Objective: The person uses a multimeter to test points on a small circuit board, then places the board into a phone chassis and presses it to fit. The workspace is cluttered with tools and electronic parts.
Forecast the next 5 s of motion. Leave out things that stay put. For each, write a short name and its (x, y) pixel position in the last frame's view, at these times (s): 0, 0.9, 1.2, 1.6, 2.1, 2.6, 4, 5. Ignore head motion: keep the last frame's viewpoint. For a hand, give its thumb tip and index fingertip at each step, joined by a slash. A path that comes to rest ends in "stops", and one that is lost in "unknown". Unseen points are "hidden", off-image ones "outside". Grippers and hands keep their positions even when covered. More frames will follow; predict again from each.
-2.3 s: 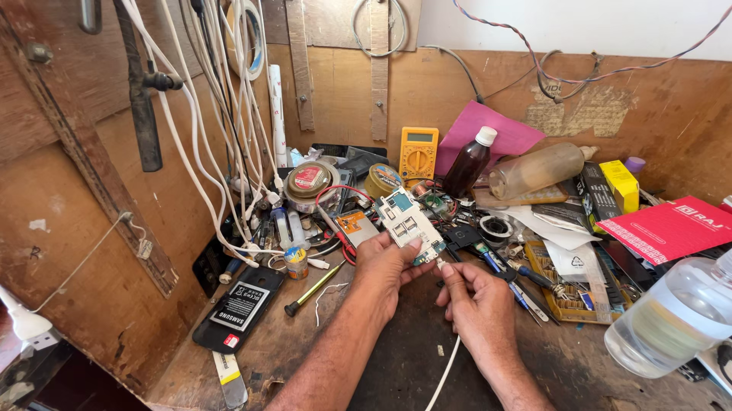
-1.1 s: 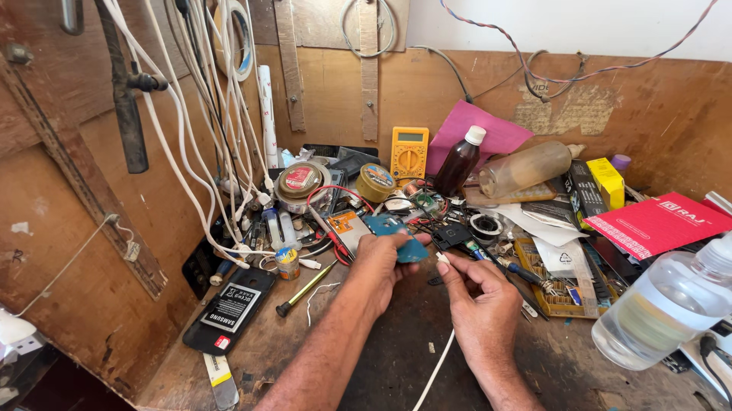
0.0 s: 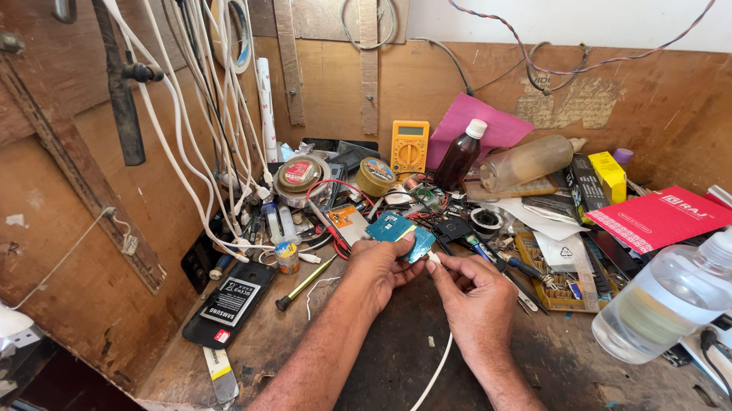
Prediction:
small teal and silver circuit board: (401, 235) (400, 233) (401, 229) (398, 230) (396, 230) (401, 232) (402, 268) (403, 265)
white USB charging cable: (447, 348) (443, 352) (440, 350) (440, 349) (440, 342) (439, 343) (419, 319) (427, 320)
red multimeter probe: (321, 217) (321, 217) (321, 217) (321, 217) (321, 217) (321, 217) (348, 165) (337, 147)
black multimeter probe: (374, 209) hidden hidden hidden hidden hidden hidden (344, 162)
silver and orange phone display panel: (349, 224) (349, 224) (349, 224) (349, 224) (349, 224) (349, 224) (349, 224) (341, 243)
left hand: (411, 237)/(409, 238) (414, 239)/(410, 236) (415, 236)/(410, 230) (411, 237)/(406, 232) (408, 238)/(405, 234) (405, 230)/(409, 244) (350, 184)/(348, 185) (347, 159)/(334, 164)
right hand: (433, 267)/(439, 256) (428, 272)/(431, 264) (426, 271)/(431, 263) (424, 273)/(429, 268) (422, 274)/(426, 269) (429, 268)/(435, 264) (412, 309)/(415, 295) (415, 301)/(422, 294)

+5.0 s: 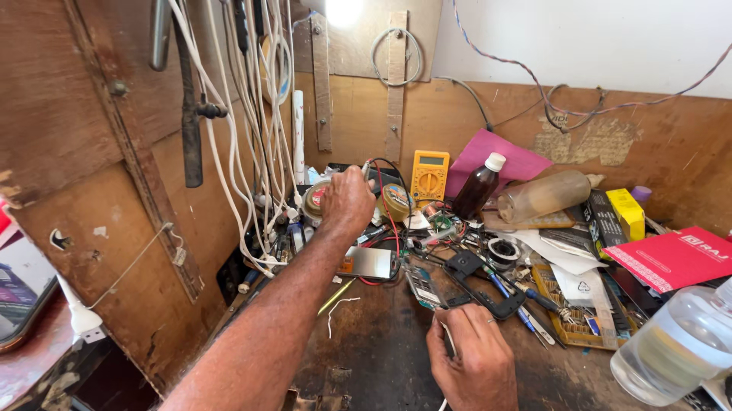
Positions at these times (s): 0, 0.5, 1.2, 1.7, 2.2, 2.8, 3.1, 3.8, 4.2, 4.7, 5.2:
white USB charging cable: (450, 342) (442, 409) (424, 337) stops
red multimeter probe: (366, 171) (378, 183) (391, 222) (386, 255) (391, 248) (427, 258) (452, 258) (444, 265) (448, 262) (444, 268) (446, 270)
black multimeter probe: (373, 186) (393, 207) (458, 252) (461, 264) (470, 262) (468, 266) (462, 260) (464, 266) stops
left hand: (375, 183)/(361, 187) (393, 188)/(399, 205) (398, 228)/(407, 232) (392, 260)/(394, 278) (395, 260)/(407, 253) (430, 270)/(430, 263) (426, 268)/(431, 271) (436, 171)/(424, 173) (433, 172)/(423, 176) (429, 184)/(426, 181) (437, 215)/(433, 230)
right hand: (436, 323)/(444, 317) (423, 330)/(428, 323) (449, 261)/(447, 272) (447, 281)/(449, 296) (459, 268)/(456, 280) (455, 279)/(449, 278) (446, 277)/(447, 285) (439, 279)/(444, 277) (443, 281)/(448, 281) (440, 283)/(444, 285) (439, 285)/(440, 290)

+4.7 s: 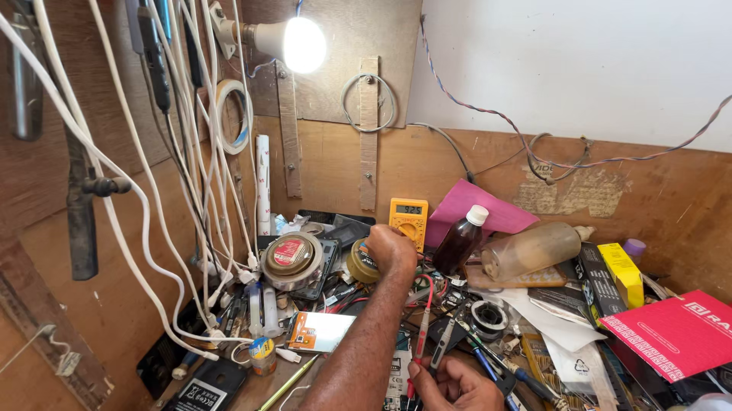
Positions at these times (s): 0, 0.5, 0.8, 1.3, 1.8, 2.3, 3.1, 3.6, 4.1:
red multimeter probe: (420, 345) (421, 354) (403, 361) (338, 365) (344, 364) stops
black multimeter probe: (441, 346) (443, 354) (434, 367) (449, 381) (446, 382) (445, 385) (456, 385) stops
yellow multimeter's rotary dial: (406, 231) (396, 245) stops
left hand: (404, 240)/(401, 236) (405, 291)/(403, 307) (407, 366)/(402, 361) (351, 370)/(344, 355) (361, 375)/(350, 364) (362, 378)/(351, 367) (359, 380)/(352, 368) (358, 377)/(351, 361) (358, 376)/(350, 355)
right hand: (415, 366)/(421, 366) (411, 376)/(413, 379) (412, 387)/(408, 383) (427, 393)/(421, 381) (420, 392)/(419, 388) (419, 397)/(418, 392) (431, 390)/(429, 387) (432, 389)/(432, 384) (431, 384)/(436, 386)

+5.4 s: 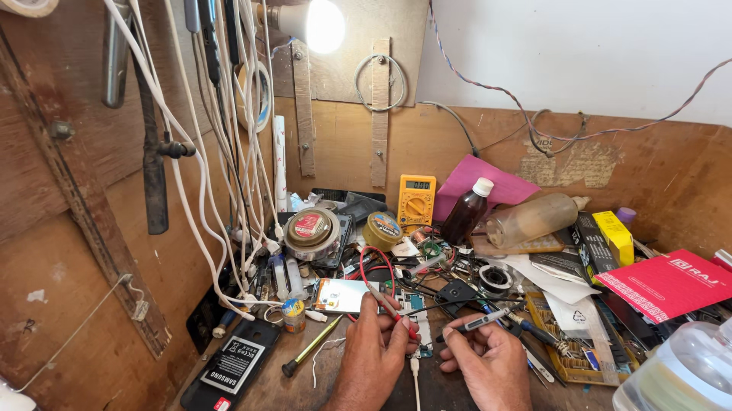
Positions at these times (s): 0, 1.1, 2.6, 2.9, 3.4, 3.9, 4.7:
red multimeter probe: (392, 312) (391, 313) (398, 315) (395, 303) (445, 309) (473, 312) (466, 313)
black multimeter probe: (472, 325) (468, 327) (458, 321) (458, 316) (418, 306) (376, 305) (377, 303)
left hand: (405, 318)/(397, 307) (402, 321)/(393, 306) (407, 322)/(405, 311) (397, 309)/(406, 294) (435, 319)/(433, 313) (389, 316)/(381, 302) (390, 316)/(381, 304)
right hand: (449, 331)/(451, 328) (443, 329)/(446, 330) (436, 330)/(436, 327) (450, 325)/(447, 301) (445, 324)/(430, 321) (455, 317)/(454, 310) (448, 323)/(446, 321)

